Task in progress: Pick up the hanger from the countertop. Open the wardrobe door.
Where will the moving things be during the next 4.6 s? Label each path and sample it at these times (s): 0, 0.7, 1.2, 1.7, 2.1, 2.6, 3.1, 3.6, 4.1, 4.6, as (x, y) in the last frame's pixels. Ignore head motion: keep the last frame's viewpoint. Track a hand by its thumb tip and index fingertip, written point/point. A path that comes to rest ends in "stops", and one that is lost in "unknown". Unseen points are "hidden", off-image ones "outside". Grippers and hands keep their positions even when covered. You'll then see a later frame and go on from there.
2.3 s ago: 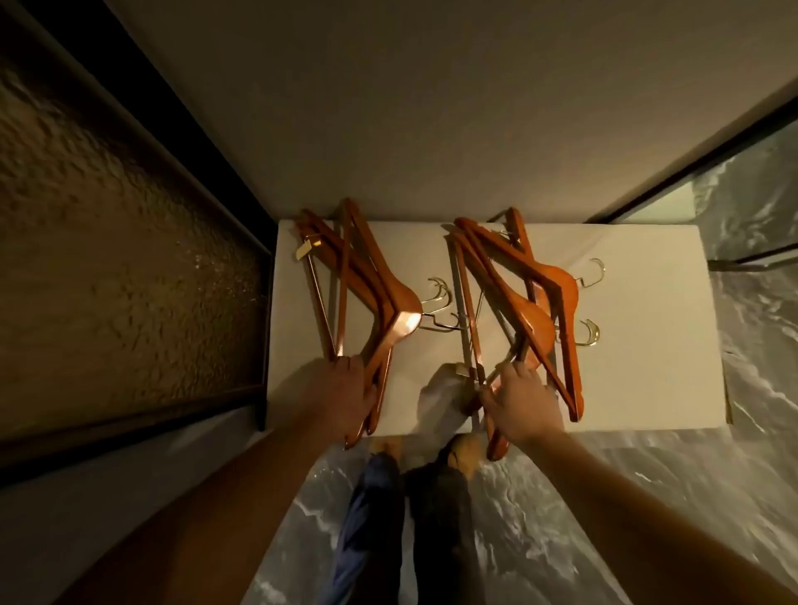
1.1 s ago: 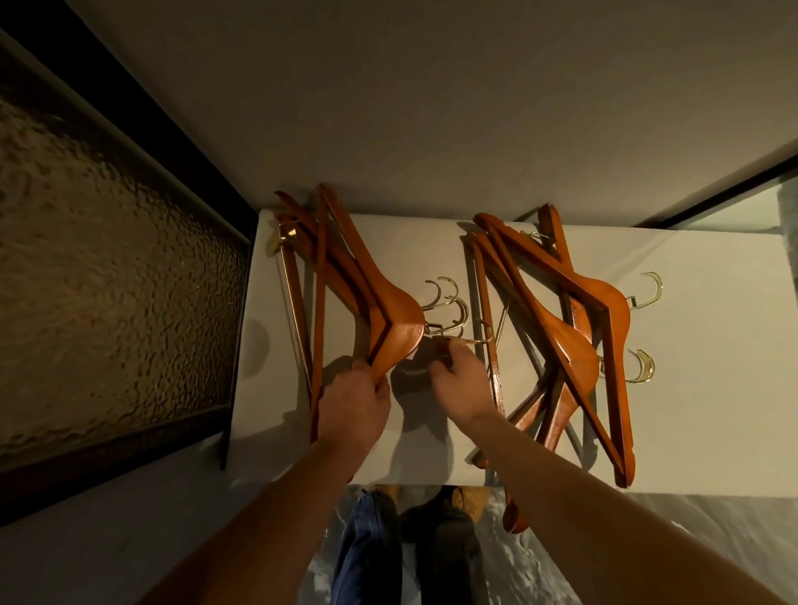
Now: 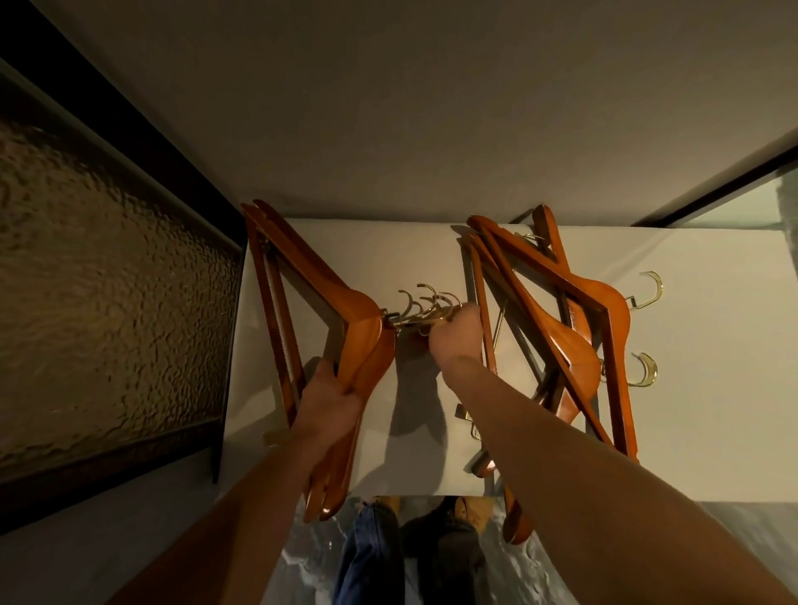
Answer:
wooden hanger with gold hook: (374, 343) (384, 349) (421, 375) (774, 557) hidden hidden hidden hidden hidden hidden
wooden hanger with metal clips: (364, 334) (376, 342) (419, 365) outside hidden hidden hidden hidden hidden hidden
wooden hanger with gold hook: (353, 322) (358, 331) (393, 351) (604, 424) hidden hidden hidden hidden hidden hidden
left hand: (359, 392)/(352, 373) (381, 417)/(387, 397) (402, 442)/(406, 428) (555, 593)/(581, 553) unknown
right hand: (448, 320)/(454, 307) (442, 326)/(426, 327) (655, 385)/(660, 376) outside/(733, 436) unknown

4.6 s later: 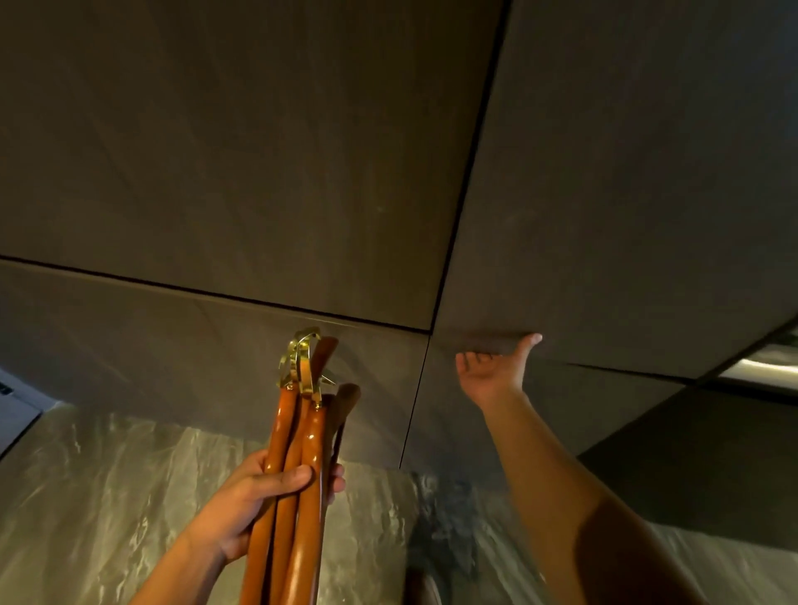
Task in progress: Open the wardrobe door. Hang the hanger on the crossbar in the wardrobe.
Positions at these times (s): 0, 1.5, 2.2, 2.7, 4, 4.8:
wooden hanger with metal clips: (297, 443) hidden hidden hidden hidden outside
wooden hanger with gold hook: (281, 432) hidden hidden hidden hidden outside

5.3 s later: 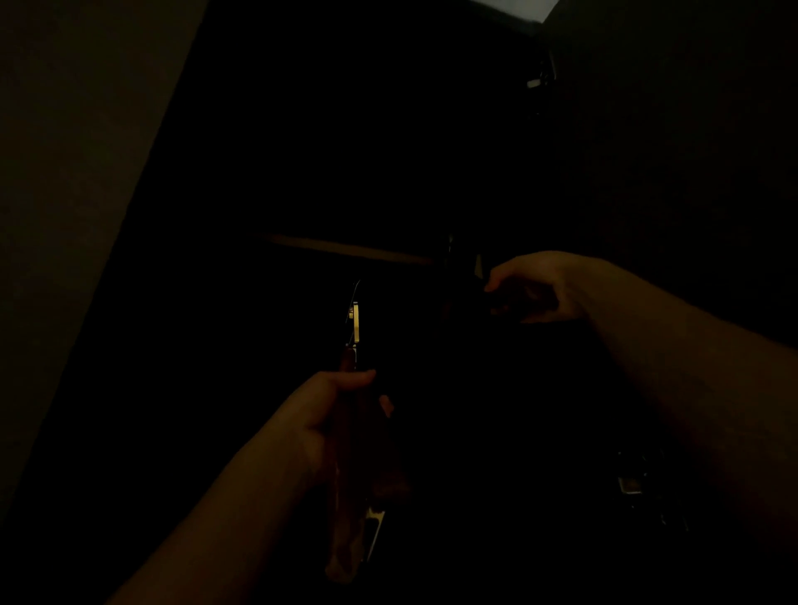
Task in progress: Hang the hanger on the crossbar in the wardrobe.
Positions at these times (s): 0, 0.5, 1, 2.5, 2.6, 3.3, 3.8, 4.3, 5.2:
wooden hanger with gold hook: (480, 312) (464, 326) (456, 321) hidden hidden hidden hidden hidden hidden
wooden hanger with metal clips: (372, 424) (360, 418) (391, 399) (429, 316) (427, 319) (414, 319) (425, 331) hidden hidden
wooden hanger with gold hook: (349, 424) (338, 418) (370, 403) (295, 381) (291, 381) (302, 384) (317, 385) (360, 350) (382, 263)
left hand: (379, 381)/(396, 382) (371, 379)/(387, 381) (390, 356)/(407, 362) (306, 329)/(332, 348) (306, 328)/(330, 345) (311, 334)/(336, 355) (323, 335)/(344, 358) (352, 302)/(382, 322) (304, 344)/(302, 359)
right hand: (492, 293)/(492, 291) (473, 315)/(470, 319) (447, 296)/(467, 308) (426, 281)/(425, 280) (421, 284)/(422, 284) (381, 285)/(381, 285) (406, 317)/(406, 317) (361, 342)/(393, 393) (427, 266)/(433, 270)

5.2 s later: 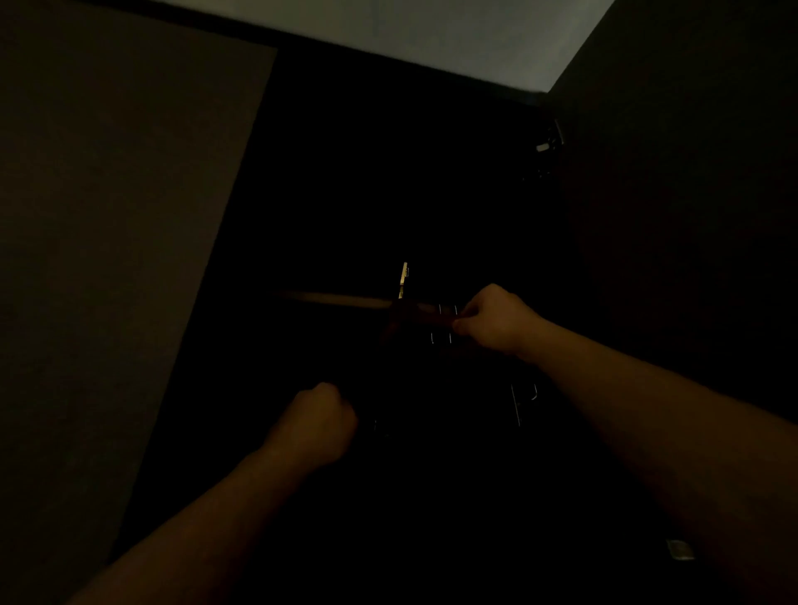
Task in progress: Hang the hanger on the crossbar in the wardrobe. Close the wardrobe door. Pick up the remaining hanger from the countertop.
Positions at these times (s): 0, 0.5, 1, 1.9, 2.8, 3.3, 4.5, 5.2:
wooden hanger with gold hook: (411, 322) (418, 351) (446, 366) hidden hidden hidden hidden hidden
left hand: (342, 403)/(340, 417) (276, 431)/(271, 424) (290, 441)/(288, 437) outside unknown
right hand: (455, 324)/(460, 326) (461, 350)/(464, 336) (483, 364)/(494, 364) outside unknown

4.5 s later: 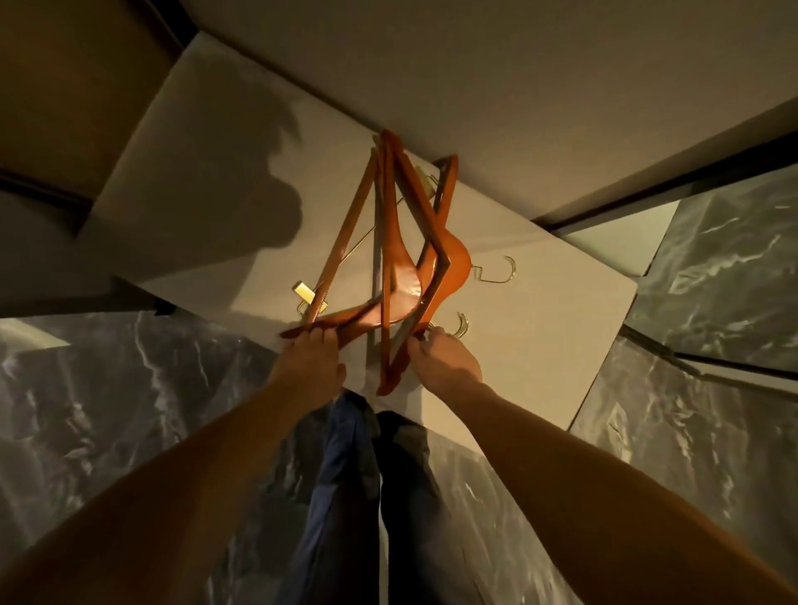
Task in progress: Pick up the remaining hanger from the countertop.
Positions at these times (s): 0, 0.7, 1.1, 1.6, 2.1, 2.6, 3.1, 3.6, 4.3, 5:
wooden hanger with gold hook: (449, 259) (492, 261) (582, 313) (530, 313) (413, 321) (389, 301) (282, 283) (230, 287) (177, 515) outside
wide wooden hanger: (399, 284) (394, 300) (392, 283) (382, 271) (387, 277) (368, 266) (256, 249) (200, 261) (102, 483) hidden
wooden hanger with metal clips: (405, 306) (405, 306) (405, 306) (405, 306) (405, 306) (405, 306) (416, 288) (442, 300) (470, 364) outside
left hand: (346, 361)/(335, 342) (353, 348)/(347, 331) (361, 357)/(354, 354) (397, 351)/(389, 358) (412, 354)/(405, 343) (392, 351)/(385, 341) (296, 331)/(281, 334) (244, 334)/(234, 334) (219, 588)/(209, 594) outside
right hand: (413, 334)/(423, 346) (459, 333)/(459, 339) (525, 395)/(524, 402) (497, 403)/(495, 398) (422, 401)/(414, 367) (402, 389)/(388, 360) (391, 294)/(387, 317) (415, 302)/(423, 303) (500, 424)/(494, 430) outside

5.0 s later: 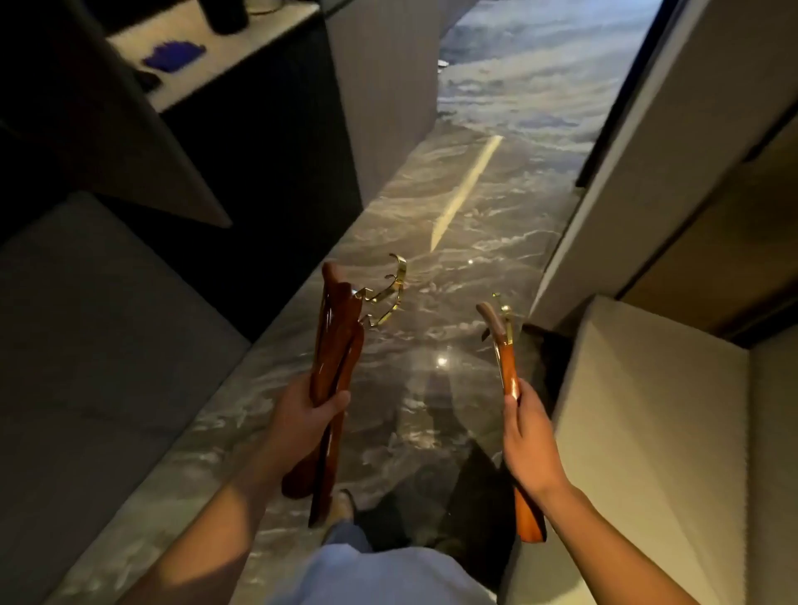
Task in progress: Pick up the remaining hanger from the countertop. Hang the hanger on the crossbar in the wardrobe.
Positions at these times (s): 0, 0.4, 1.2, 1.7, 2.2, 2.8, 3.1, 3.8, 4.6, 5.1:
wooden hanger with gold hook: (348, 359) (127, 399) outside outside hidden hidden hidden hidden hidden hidden
wide wooden hanger: (334, 327) (94, 383) outside hidden hidden hidden hidden hidden hidden hidden
wooden hanger with metal clips: (506, 362) (291, 329) outside outside hidden hidden hidden hidden hidden hidden
left hand: (347, 396)/(340, 389) (140, 425)/(141, 432) outside outside unknown
right hand: (506, 393)/(496, 381) (289, 353)/(281, 363) outside outside unknown

